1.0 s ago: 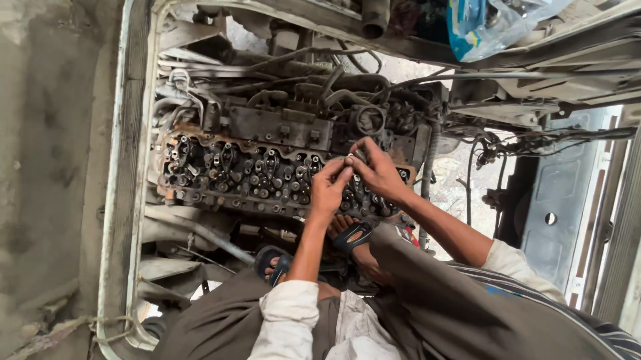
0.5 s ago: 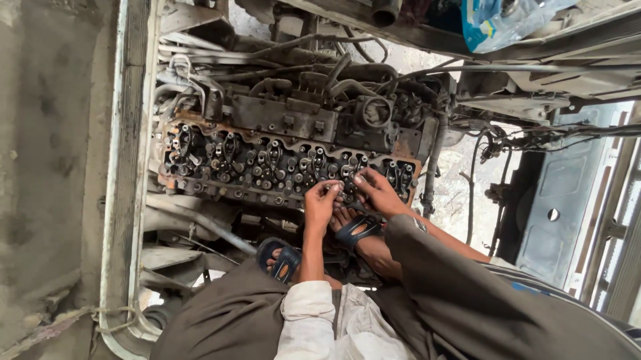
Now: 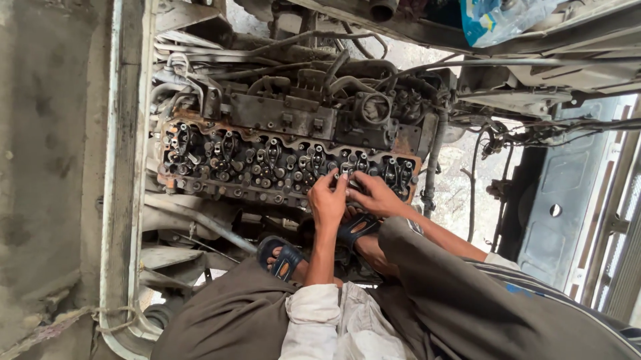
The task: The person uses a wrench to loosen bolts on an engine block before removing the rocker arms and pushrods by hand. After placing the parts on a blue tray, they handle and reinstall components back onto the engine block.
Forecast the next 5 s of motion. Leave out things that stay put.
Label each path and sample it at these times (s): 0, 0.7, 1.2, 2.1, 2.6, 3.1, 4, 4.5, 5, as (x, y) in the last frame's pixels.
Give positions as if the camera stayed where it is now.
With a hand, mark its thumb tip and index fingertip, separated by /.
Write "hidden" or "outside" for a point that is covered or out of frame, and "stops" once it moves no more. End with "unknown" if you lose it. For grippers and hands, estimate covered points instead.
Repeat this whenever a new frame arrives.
small metal valve bridge: (343, 175) (349, 177) (345, 177) (347, 175) (347, 175) (347, 173) (356, 164) (353, 167) (346, 166)
left hand: (344, 175)/(337, 168) (344, 178)/(344, 177) (349, 182)/(345, 184) (348, 177)/(346, 181) (349, 176)/(346, 180) (342, 173)/(339, 174) (358, 171)/(357, 162) (345, 167)/(354, 155) (336, 167)/(342, 167)
right hand: (348, 193)/(349, 183) (356, 179)/(351, 181) (391, 155)/(385, 159) (394, 157)/(387, 161) (391, 159)/(385, 162) (414, 169)/(407, 160) (367, 168)/(355, 169) (362, 168)/(355, 171) (351, 166)/(351, 172)

